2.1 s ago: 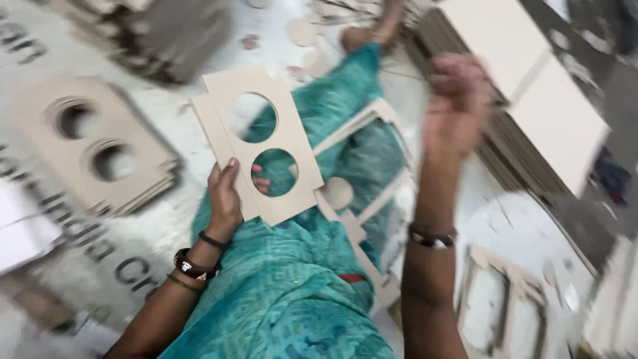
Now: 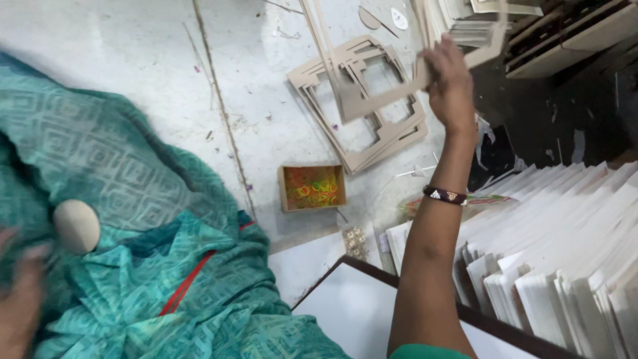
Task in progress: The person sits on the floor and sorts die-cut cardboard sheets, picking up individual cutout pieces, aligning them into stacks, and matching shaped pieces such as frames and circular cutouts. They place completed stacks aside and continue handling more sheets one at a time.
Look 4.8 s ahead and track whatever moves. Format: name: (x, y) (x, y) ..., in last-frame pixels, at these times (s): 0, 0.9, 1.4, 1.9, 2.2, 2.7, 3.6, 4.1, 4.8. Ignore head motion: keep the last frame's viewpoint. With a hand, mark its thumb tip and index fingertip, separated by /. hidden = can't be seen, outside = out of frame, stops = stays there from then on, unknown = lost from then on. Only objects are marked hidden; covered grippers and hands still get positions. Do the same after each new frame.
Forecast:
cardboard frame with two windows: (419, 45) (353, 97) (361, 95) (363, 96) (363, 106) (359, 107) (363, 93) (370, 89) (370, 89)
stack of cardboard frames: (359, 105) (359, 105) (360, 100) (362, 98) (363, 108) (360, 109) (360, 95) (368, 92) (368, 92)
small cardboard disc: (77, 226) (64, 222) (68, 218) (70, 219) (68, 224) (44, 240) hidden hidden hidden
left hand: (71, 258)/(30, 235) (90, 222)/(61, 217) (99, 216)/(75, 218) (103, 215)/(79, 210) (99, 218)/(83, 222) (63, 217)/(51, 223) outside (141, 179)/(144, 161) (126, 218)/(109, 200)
right hand: (429, 71)/(423, 54) (368, 127)/(365, 111) (308, 93)/(315, 94) (316, 93)/(318, 97) (312, 100)/(319, 103) (369, 145)/(406, 155) (322, 49)/(328, 35) outside outside

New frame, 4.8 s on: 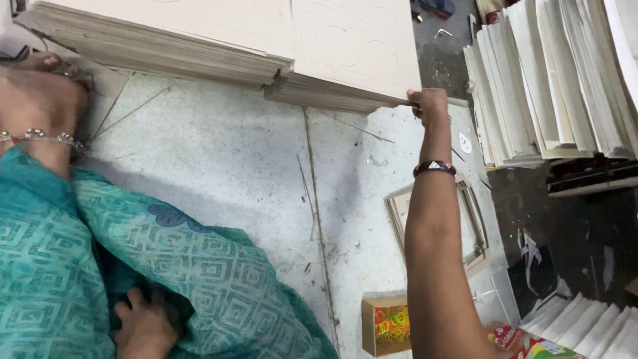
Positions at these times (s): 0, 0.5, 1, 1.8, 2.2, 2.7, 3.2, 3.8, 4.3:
bunch of die-cut cardboard sheets: (354, 45) (355, 36) (374, 65) (410, 106) (394, 104) (391, 103) (346, 248) outside outside
bunch of die-cut cardboard sheets: (354, 52) (350, 43) (358, 69) (365, 101) (366, 100) (369, 101) (324, 232) outside outside
left hand: (175, 314)/(161, 290) (163, 296)/(143, 276) (142, 265)/(134, 265) outside outside outside (174, 196)/(201, 195) outside outside
right hand: (403, 85)/(410, 90) (397, 74)/(388, 80) (387, 131)/(382, 128) (425, 173)/(405, 146) (398, 156)/(398, 135) (381, 134)/(378, 127) (382, 286)/(371, 263) (271, 304)/(256, 277) (287, 271)/(285, 253)

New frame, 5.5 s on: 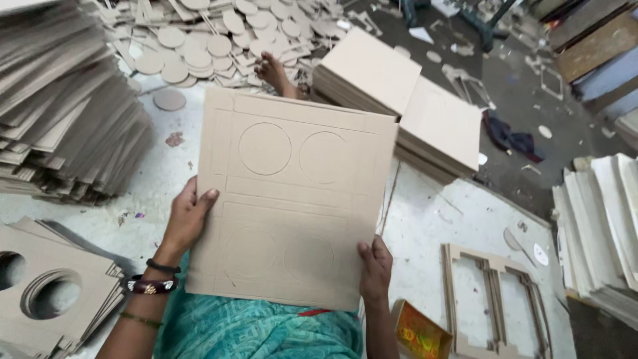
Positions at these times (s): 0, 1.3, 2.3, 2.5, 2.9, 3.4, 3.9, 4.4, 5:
bunch of die-cut cardboard sheets: (289, 199) (274, 223) (257, 268) (260, 273) (291, 269) (286, 286) (291, 242) (286, 232) (293, 225)
left hand: (214, 193)/(210, 174) (171, 224)/(167, 226) (367, 284)/(369, 274) (382, 286)/(369, 268) (362, 284)/(372, 268) (338, 294)/(364, 297) (381, 191)/(359, 200) (300, 156)/(285, 150) (247, 138)/(239, 128)
right hand: (362, 243)/(359, 234) (407, 243)/(392, 241) (474, 246)/(444, 270) (449, 226)/(436, 260) (406, 221)/(420, 243) (404, 221)/(408, 229) (464, 148)/(433, 160) (354, 210)/(388, 192) (366, 203)/(399, 187)

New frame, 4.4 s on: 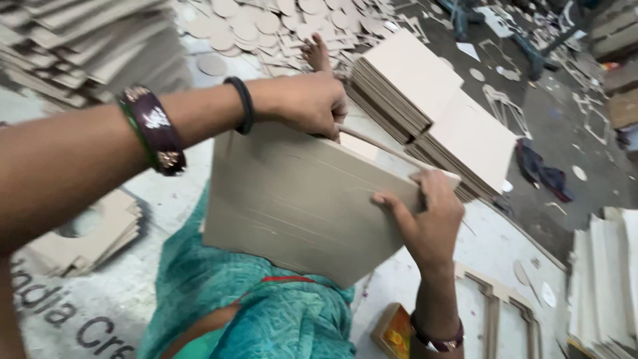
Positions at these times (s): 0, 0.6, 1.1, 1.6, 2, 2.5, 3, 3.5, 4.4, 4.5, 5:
bunch of die-cut cardboard sheets: (304, 204) (315, 198) (303, 211) (296, 211) (306, 211) (303, 189) (292, 186) (303, 190) stops
bunch of tabbed cardboard panels with circle cuts: hidden hidden hidden hidden (332, 192) (307, 229) (363, 208) (321, 230) (300, 264) (297, 265) (284, 215)
left hand: (332, 135)/(318, 127) (289, 102)/(282, 93) (286, 101)/(268, 130) (296, 101)/(276, 130) (280, 63)/(285, 84) (250, 158)/(252, 167) (256, 160)/(250, 145) (290, 232)/(288, 206) (275, 273)/(289, 256) (269, 282)/(283, 258) (265, 203)/(280, 183)
right hand: (374, 196)/(412, 186) (387, 194)/(422, 185) (286, 174)/(328, 165) (247, 203)/(290, 212) (313, 183)/(319, 161) (287, 254)/(287, 228) (384, 242)/(390, 229) (341, 251)/(357, 226) (358, 282)/(360, 267) (371, 288)/(363, 273) (339, 165)/(323, 180)

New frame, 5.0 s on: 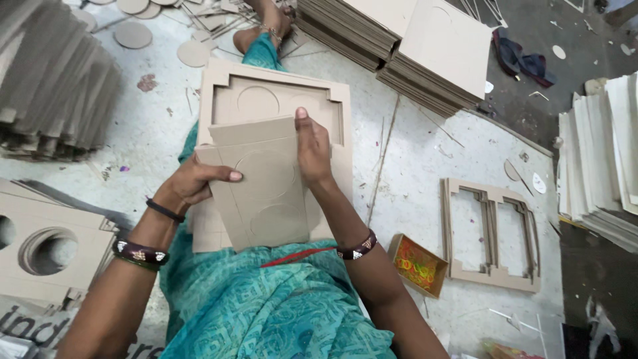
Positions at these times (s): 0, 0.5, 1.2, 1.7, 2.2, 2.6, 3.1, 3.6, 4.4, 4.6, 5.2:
bunch of tabbed cardboard panels with circle cuts: (261, 182) (266, 184) (268, 192) (276, 183) (282, 179) (281, 178) (281, 176) (277, 182) (278, 193) (275, 202) (275, 207)
bunch of round cardboard discs: hidden hidden (267, 174) (278, 218) (285, 238) (280, 239) (288, 218) hidden hidden hidden hidden
left hand: (237, 176)/(247, 149) (243, 174)/(248, 150) (241, 169)/(247, 148) (250, 137)/(258, 140) (268, 181)/(272, 177) (269, 186)/(274, 179) (268, 184)/(272, 177) (266, 190)/(270, 182) (260, 221)/(264, 202) (258, 233)/(263, 207) (255, 243)/(262, 214)
right hand: (304, 113)/(291, 134) (288, 172)/(285, 152) (285, 174)/(315, 142) (270, 204)/(274, 207) (291, 240)/(281, 210) (273, 247)/(286, 212) (290, 221)/(267, 196) (330, 132)/(334, 119) (303, 223)/(299, 211) (305, 237)/(298, 217) (308, 251)/(294, 214)

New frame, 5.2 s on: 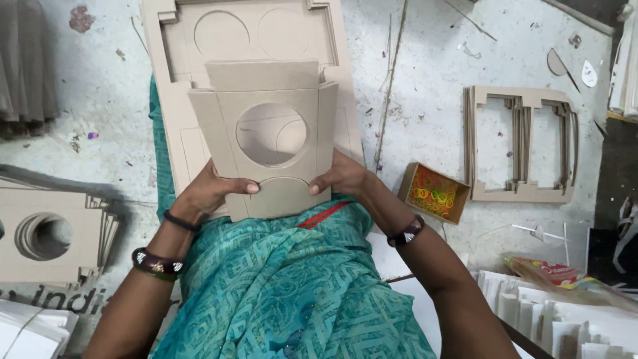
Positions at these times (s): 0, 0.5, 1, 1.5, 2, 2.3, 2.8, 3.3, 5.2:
bunch of tabbed cardboard panels with circle cuts: (269, 148) (278, 144) (280, 129) (284, 136) (292, 139) (295, 134) (284, 123) (277, 108) (85, 208)
bunch of round cardboard discs: (281, 196) (280, 192) (281, 175) (284, 186) (288, 194) (288, 189) (289, 189) (274, 169) hidden
left hand: (255, 190)/(258, 156) (255, 163)/(251, 156) (259, 145)/(258, 142) (261, 159)/(265, 143) (260, 156)/(274, 141) (263, 148)/(282, 132) (260, 141)/(273, 139) (265, 138)/(265, 136) (124, 174)/(99, 162)
right hand: (312, 192)/(293, 152) (316, 197)/(297, 174) (309, 174)/(303, 146) (319, 182)/(299, 158) (329, 202)/(304, 179) (329, 198)/(305, 180) (324, 184)/(298, 175) (295, 182)/(274, 152) (362, 103)/(363, 97)

